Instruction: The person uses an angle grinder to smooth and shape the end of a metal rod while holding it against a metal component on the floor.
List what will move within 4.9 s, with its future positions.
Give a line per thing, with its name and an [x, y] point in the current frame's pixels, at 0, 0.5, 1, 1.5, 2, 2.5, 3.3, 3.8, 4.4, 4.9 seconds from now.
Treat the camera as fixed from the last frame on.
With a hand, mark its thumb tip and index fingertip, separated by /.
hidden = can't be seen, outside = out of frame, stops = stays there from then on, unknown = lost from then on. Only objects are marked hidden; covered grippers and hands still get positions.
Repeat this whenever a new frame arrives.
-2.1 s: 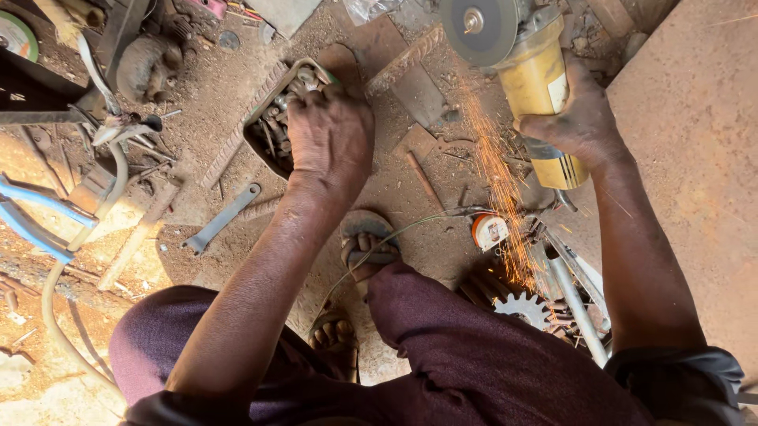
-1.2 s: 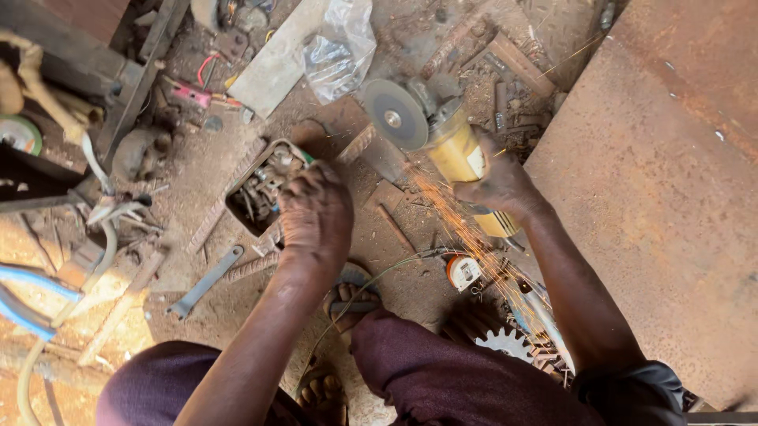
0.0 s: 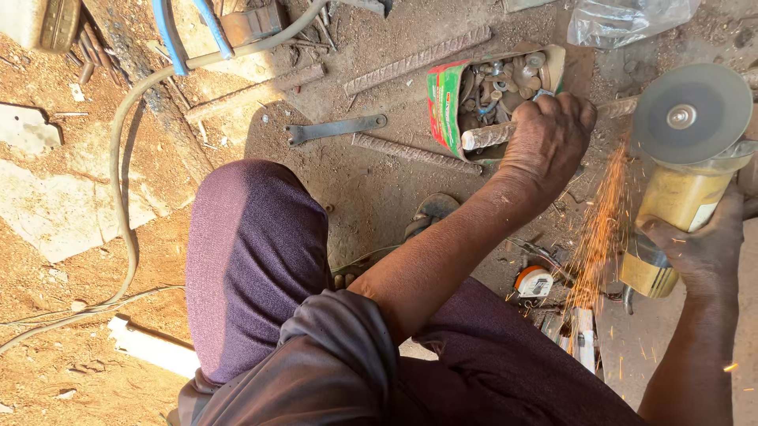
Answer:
yellow angle grinder: [685, 183] [684, 183] [658, 178] [640, 176] [629, 177] [629, 170] [632, 172] [626, 166] stops
long ribbed steel rod: [624, 106] [624, 107] [602, 108] [583, 104] [574, 99] [576, 96] [579, 92] [571, 92] [575, 97] [577, 98]
left hand: [562, 146]/[569, 110] [561, 150]/[571, 105] [526, 137]/[541, 102] [520, 116]/[513, 101] [476, 148]/[490, 93] [485, 114]/[486, 97] [482, 111]/[484, 94] [478, 115]/[482, 96] [486, 113]/[487, 101] [484, 124]/[492, 97]
right hand: [645, 221]/[696, 186] [644, 219]/[701, 181] [624, 219]/[681, 175] [609, 217]/[675, 168] [595, 217]/[660, 169] [597, 213]/[665, 165] [597, 212]/[667, 163] [590, 204]/[663, 159] stops

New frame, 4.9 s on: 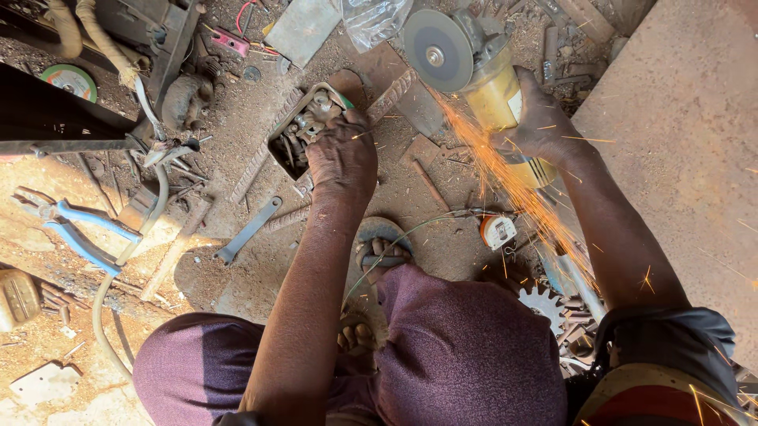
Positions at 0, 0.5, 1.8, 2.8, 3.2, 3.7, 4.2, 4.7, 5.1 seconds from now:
yellow angle grinder: [489, 92] [486, 96] [481, 106] [484, 101] [484, 96] [485, 94] [482, 92] [489, 98] [483, 91]
left hand: [358, 146]/[346, 125] [343, 139]/[333, 123] [339, 148]/[331, 134] [338, 140]/[333, 134] [343, 141]/[336, 134] stops

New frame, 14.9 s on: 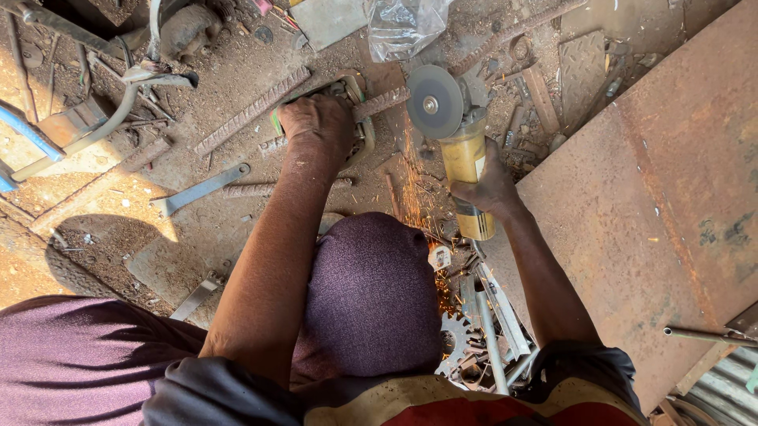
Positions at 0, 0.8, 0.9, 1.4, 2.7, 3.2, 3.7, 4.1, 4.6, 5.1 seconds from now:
yellow angle grinder: [461, 148] [459, 145] [458, 140] [465, 144] [458, 148] [455, 148] [454, 157] [456, 147] [459, 142] [456, 131]
left hand: [337, 133]/[328, 123] [336, 133]/[327, 123] [335, 131]/[327, 121] [338, 137]/[329, 127] [337, 137]/[324, 126] [332, 124]/[324, 123] [330, 119]/[323, 119] [333, 122]/[324, 122] [337, 126]/[328, 121] [335, 132]/[328, 124]
right hand: [452, 188]/[479, 140] [451, 185]/[477, 136] [451, 181]/[477, 133] [459, 183]/[481, 139] [451, 187]/[477, 140] [448, 186]/[475, 138] [448, 192]/[472, 147] [449, 185]/[476, 137] [450, 182]/[476, 135] [449, 172]/[482, 120]

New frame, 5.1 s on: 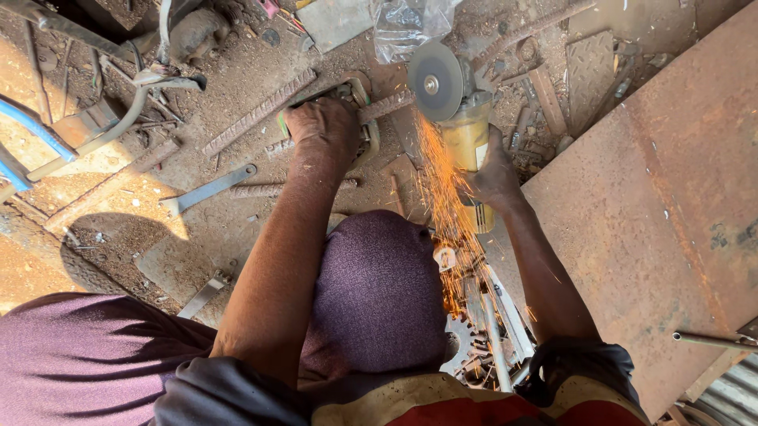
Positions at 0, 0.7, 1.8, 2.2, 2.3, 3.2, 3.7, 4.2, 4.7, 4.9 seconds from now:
yellow angle grinder: [462, 133] [469, 143] [465, 149] [465, 151] [464, 153] [463, 164] [461, 162] [461, 162] [461, 156] [461, 152]
right hand: [454, 174]/[488, 121] [461, 183]/[484, 139] [455, 188]/[484, 144] [455, 191]/[484, 147] [453, 192]/[483, 147] [453, 199]/[482, 156] [449, 199]/[480, 155] [450, 198]/[477, 156] [452, 194]/[479, 150] [453, 191]/[481, 147]

